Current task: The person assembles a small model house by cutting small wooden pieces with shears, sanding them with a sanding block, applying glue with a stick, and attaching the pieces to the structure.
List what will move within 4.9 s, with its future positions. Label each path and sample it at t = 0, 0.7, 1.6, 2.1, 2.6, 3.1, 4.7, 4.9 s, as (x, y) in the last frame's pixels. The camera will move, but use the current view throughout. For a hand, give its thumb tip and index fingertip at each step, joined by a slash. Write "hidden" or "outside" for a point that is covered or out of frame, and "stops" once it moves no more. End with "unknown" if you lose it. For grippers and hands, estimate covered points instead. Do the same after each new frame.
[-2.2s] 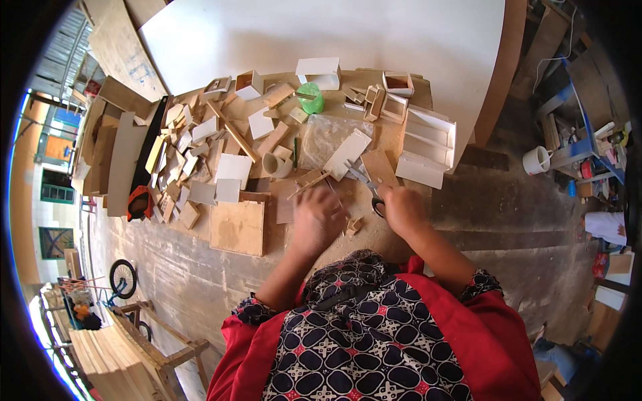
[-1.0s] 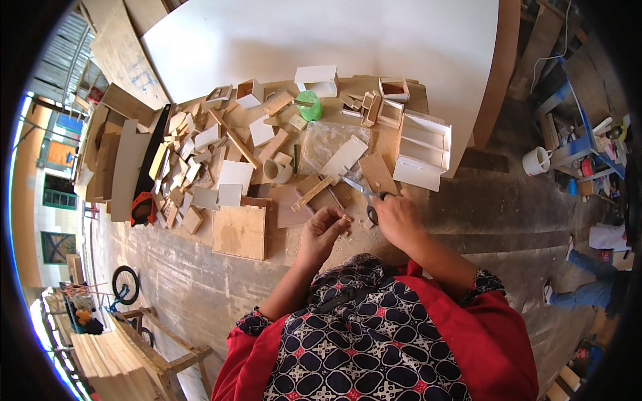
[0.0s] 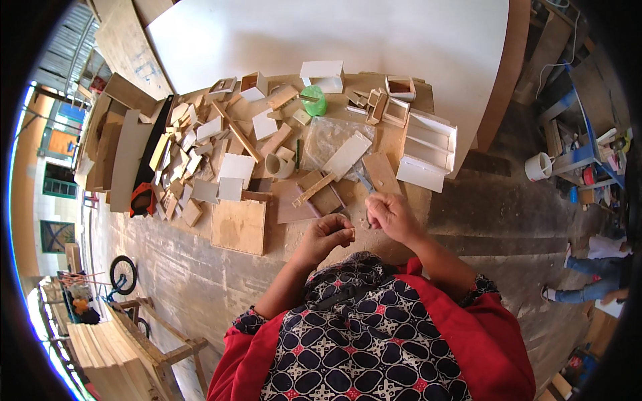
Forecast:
sandpaper-wrapped wooden sanding block: (319, 192) (319, 192) (307, 188) (319, 203) (319, 190) (324, 202) (337, 206) (337, 207)
tiny wooden piece: (353, 233) (343, 227) (335, 192) (327, 198) hidden hidden (348, 199) (349, 200)
left hand: (350, 232)/(352, 229) (341, 230)/(344, 226) (325, 199)/(297, 180) (307, 200)/(325, 192) (302, 193)/(321, 178) (313, 203)/(325, 185) (321, 201)/(344, 191) (322, 202)/(346, 194)
right hand: (363, 209)/(367, 219) (348, 226)/(345, 232) (337, 188)/(333, 194) (331, 199)/(342, 201) (327, 218)/(336, 219) (337, 216)/(344, 217) (350, 201)/(344, 197) (351, 197)/(344, 194)

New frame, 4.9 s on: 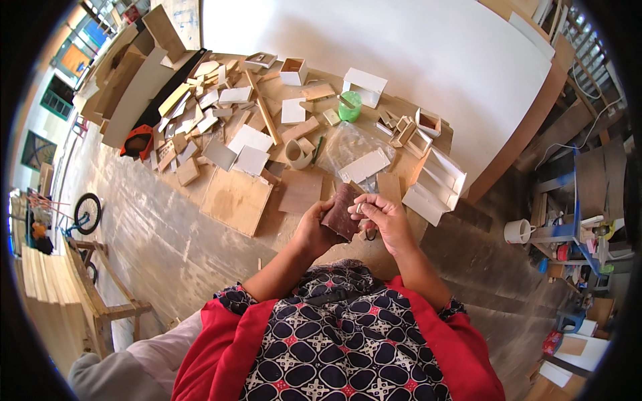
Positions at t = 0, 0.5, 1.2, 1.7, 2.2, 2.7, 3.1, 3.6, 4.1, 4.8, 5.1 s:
sandpaper-wrapped wooden sanding block: (342, 212) (345, 215) (337, 216) (333, 181) stops
tiny wooden piece: (358, 208) (352, 210) (352, 207) (352, 205) (353, 203) (344, 210) (343, 219) (324, 228) (299, 226) (271, 185) (270, 187)
left hand: (328, 202)/(353, 202) (332, 205)/(353, 207) (328, 205)/(339, 204) (338, 185)/(337, 168) (346, 203)/(345, 196) (342, 211)/(343, 213) (340, 220)/(340, 221) (322, 231)/(325, 228) (297, 230)/(301, 229) (267, 183)/(267, 187) (264, 184)/(264, 187)
right hand: (362, 206)/(355, 201) (357, 210)/(356, 205) (346, 223)/(344, 220) (353, 206)/(353, 204) (357, 206)/(356, 202) (350, 212)/(348, 210) (351, 215)/(352, 215) (330, 224)/(331, 223) (308, 226)/(309, 225) (324, 215)/(323, 215) (323, 215)/(322, 216)

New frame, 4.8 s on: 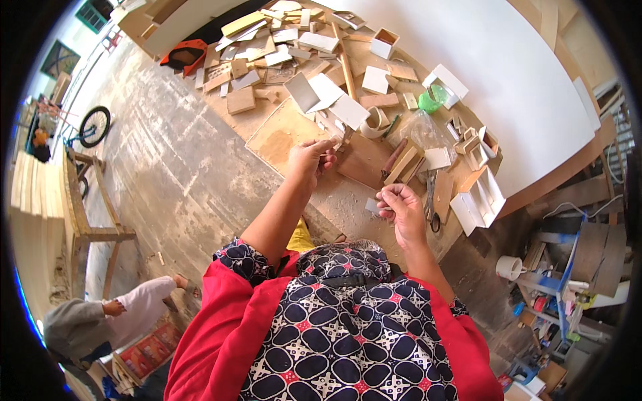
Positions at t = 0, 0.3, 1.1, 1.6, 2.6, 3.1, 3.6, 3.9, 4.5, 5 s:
tiny wooden piece: (336, 143) (334, 146) (325, 143) (320, 141) (314, 137) (319, 124) (318, 120) (319, 120) (316, 123) (366, 203)
thin short wooden strip: (380, 193) (379, 193) (386, 202) (394, 208) (402, 205) (402, 204) (401, 204) (401, 205) (401, 206) (381, 205)
left hand: (333, 140)/(330, 144) (329, 140)/(327, 143) (318, 135)/(319, 137) (305, 131)/(313, 138) (307, 133)/(310, 134) (313, 119)/(315, 120) (315, 118)/(315, 119) (314, 117)/(315, 119) (312, 121)/(313, 124) (363, 203)/(363, 206)
right hand: (387, 191)/(385, 191) (386, 191)/(383, 192) (393, 199)/(390, 198) (400, 206)/(396, 207) (407, 212)/(404, 210) stops

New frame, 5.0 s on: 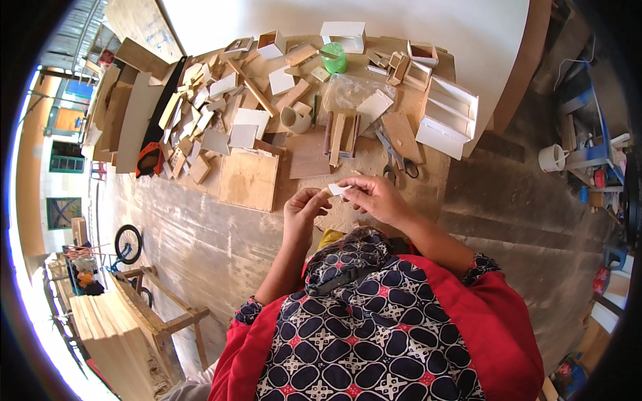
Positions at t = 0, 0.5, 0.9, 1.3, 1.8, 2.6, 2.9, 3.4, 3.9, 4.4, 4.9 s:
tiny wooden piece: (326, 191) (338, 200) (319, 199) (314, 201) (318, 206) (321, 205) (320, 206) (314, 206) (306, 206) (286, 199) (270, 201)
thin short wooden strip: (340, 185) (342, 199) (380, 170) hidden hidden hidden hidden hidden hidden hidden hidden
left hand: (322, 193)/(326, 195) (337, 204)/(339, 204) (317, 201)/(320, 203) (311, 204)/(312, 204) (314, 209)/(313, 209) (321, 207)/(321, 202) (319, 207)/(319, 205) (312, 208)/(315, 205) (302, 209)/(305, 204) (281, 205)/(280, 200) (267, 206)/(267, 198)
right hand: (345, 193)/(342, 189) (345, 201)/(346, 199) (382, 171)/(387, 168) (365, 193)/(369, 178) (371, 188)/(372, 176) (366, 189)/(365, 185) (367, 174)/(368, 170) (372, 124)/(374, 121) (323, 57)/(327, 44) (340, 46)/(344, 44) (352, 35)/(353, 33)

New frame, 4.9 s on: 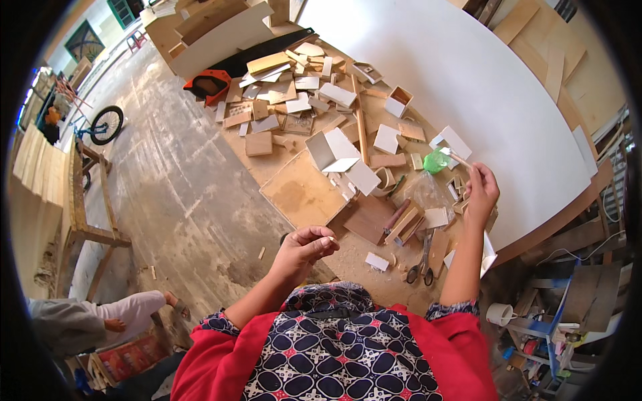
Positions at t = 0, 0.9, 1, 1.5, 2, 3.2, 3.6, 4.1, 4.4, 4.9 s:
tiny wooden piece: (332, 240) (353, 256) (353, 255) (352, 251) (353, 250) (330, 235) (320, 223) (311, 199) (305, 175) (305, 157)
wooden glue stick: (458, 159) (388, 255) (387, 254) (385, 250) (381, 252) (453, 156) (448, 161) stops
left hand: (327, 241)/(330, 234) (349, 266)/(343, 220) (349, 265)/(344, 219) (349, 260)/(339, 212) (351, 257)/(341, 210) (320, 237)/(321, 220) (312, 225)/(313, 215) (305, 196)/(308, 196) (303, 173)/(304, 171) (312, 162)/(313, 158)
right hand: (473, 168)/(473, 165) (410, 259)/(411, 254) (409, 258)/(410, 253) (404, 256)/(407, 250) (404, 259)/(406, 253) (460, 155)/(462, 151) (451, 161)/(458, 152) (448, 219)/(452, 212) (458, 243)/(462, 236) (464, 313)/(468, 308)

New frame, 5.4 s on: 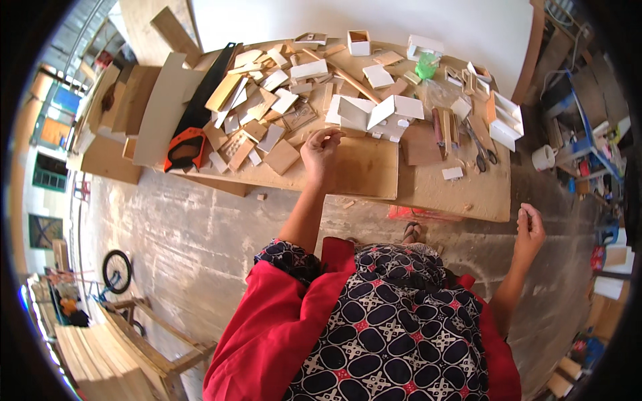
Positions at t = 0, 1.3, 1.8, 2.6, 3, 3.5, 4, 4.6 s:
tiny wooden piece: (330, 138) (341, 137) (338, 137) (331, 134) hidden hidden hidden (471, 173)
left hand: (337, 135)/(338, 132) (338, 134)/(337, 133) (339, 138)/(337, 134) (341, 137)/(332, 121) (330, 137)/(321, 121) (370, 185)/(375, 175) (451, 187)/(455, 181) (471, 171)/(468, 172)
right hand: (522, 211)/(523, 207) (517, 226)/(517, 222) (515, 224)/(517, 219) (516, 225)/(517, 221) (508, 215)/(509, 211) (473, 177)/(473, 166) (476, 177)/(476, 170) (475, 158)/(474, 161)

